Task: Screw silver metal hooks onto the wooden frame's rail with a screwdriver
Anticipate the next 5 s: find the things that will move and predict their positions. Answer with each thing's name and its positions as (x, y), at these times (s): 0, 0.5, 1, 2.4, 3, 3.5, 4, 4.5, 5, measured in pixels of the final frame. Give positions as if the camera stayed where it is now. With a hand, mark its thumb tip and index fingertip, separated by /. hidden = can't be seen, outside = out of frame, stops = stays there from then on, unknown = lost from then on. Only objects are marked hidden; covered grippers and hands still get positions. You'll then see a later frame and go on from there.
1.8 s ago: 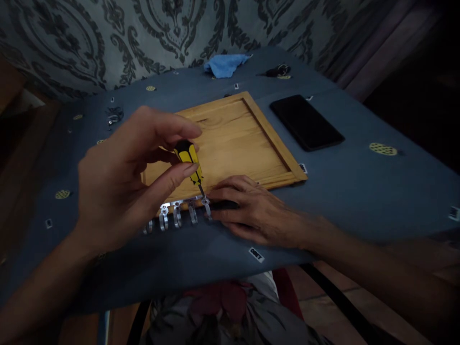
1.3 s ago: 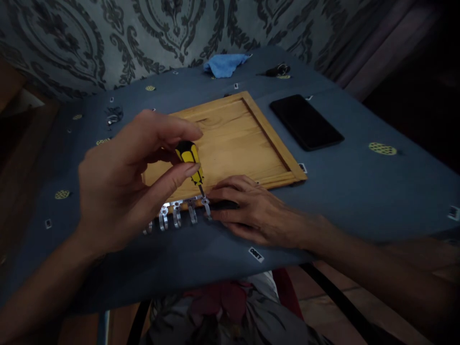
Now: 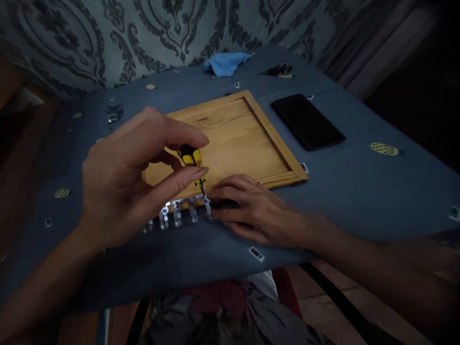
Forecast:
yellow and black screwdriver: (195, 165) (197, 165) (194, 163) (195, 168) (196, 168) (187, 160) (197, 166) stops
left hand: (198, 169)/(215, 149) (191, 165)/(207, 136) (193, 166)/(206, 139) (196, 167)/(211, 155) (196, 169)/(216, 153) (197, 160)/(207, 141) (201, 170)/(207, 153) (210, 170)/(215, 155) (195, 169)/(205, 130)

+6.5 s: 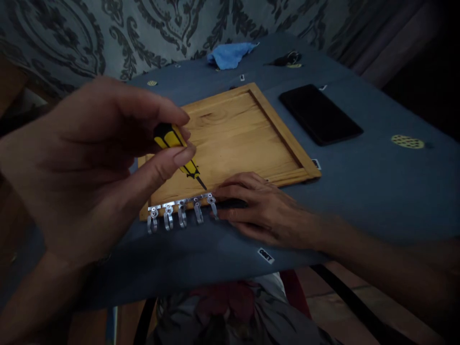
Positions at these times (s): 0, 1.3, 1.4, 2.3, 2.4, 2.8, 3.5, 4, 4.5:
yellow and black screwdriver: (183, 156) (195, 165) (194, 165) (214, 179) (218, 182) (232, 191) (198, 171) (203, 181) (197, 174)
left hand: (194, 160)/(183, 111) (202, 170)/(197, 143) (200, 171)/(194, 144) (244, 135)/(231, 170) unknown

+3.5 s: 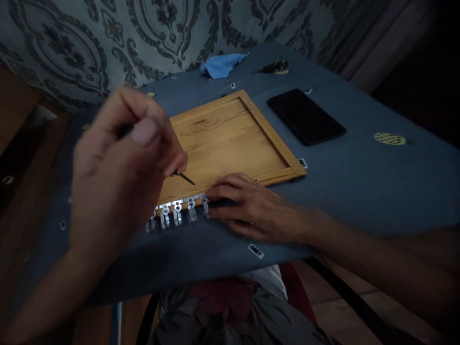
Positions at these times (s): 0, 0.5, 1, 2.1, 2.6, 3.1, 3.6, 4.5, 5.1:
yellow and black screwdriver: (172, 170) (183, 179) (179, 174) hidden (186, 178) (190, 179) (184, 178) (176, 179) (172, 180)
left hand: (167, 104)/(169, 135) (188, 141)/(185, 162) (199, 157)/(205, 170) unknown

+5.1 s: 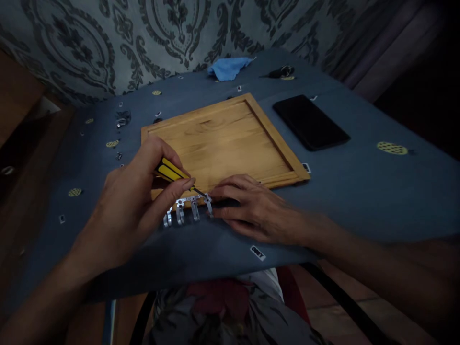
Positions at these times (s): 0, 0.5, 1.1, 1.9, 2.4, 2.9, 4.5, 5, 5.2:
yellow and black screwdriver: (180, 177) (186, 177) (190, 179) (173, 162) (174, 174) (161, 155) (172, 145) stops
left hand: (189, 182)/(178, 171) (195, 182)/(190, 175) (203, 181)/(196, 180) (194, 174)/(179, 164) (188, 178)/(174, 169) (164, 155)/(152, 151) unknown

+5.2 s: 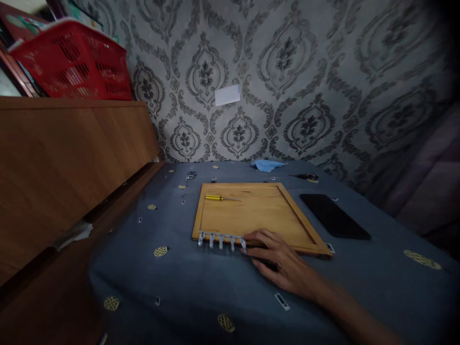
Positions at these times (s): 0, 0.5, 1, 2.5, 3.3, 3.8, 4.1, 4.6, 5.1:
small metal screw: hidden hidden hidden (202, 190) (246, 233) stops
right hand: (254, 257)/(241, 255) (256, 258)/(242, 254) (255, 259)/(241, 252) (256, 258)/(248, 256) (258, 257)/(247, 256) (255, 259)/(248, 258) stops

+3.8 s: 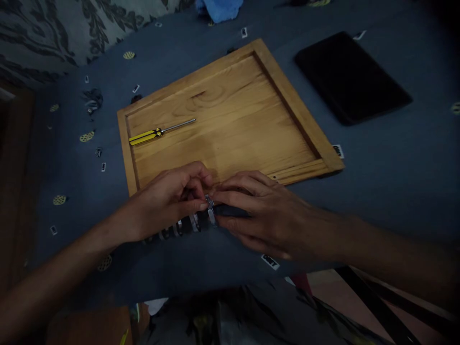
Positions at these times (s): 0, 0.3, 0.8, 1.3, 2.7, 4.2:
left hand: (213, 205)/(211, 190) (212, 204)/(213, 189) (214, 205)/(213, 190) (212, 207)/(213, 189) (214, 206)/(214, 189) (207, 229)/(204, 193)

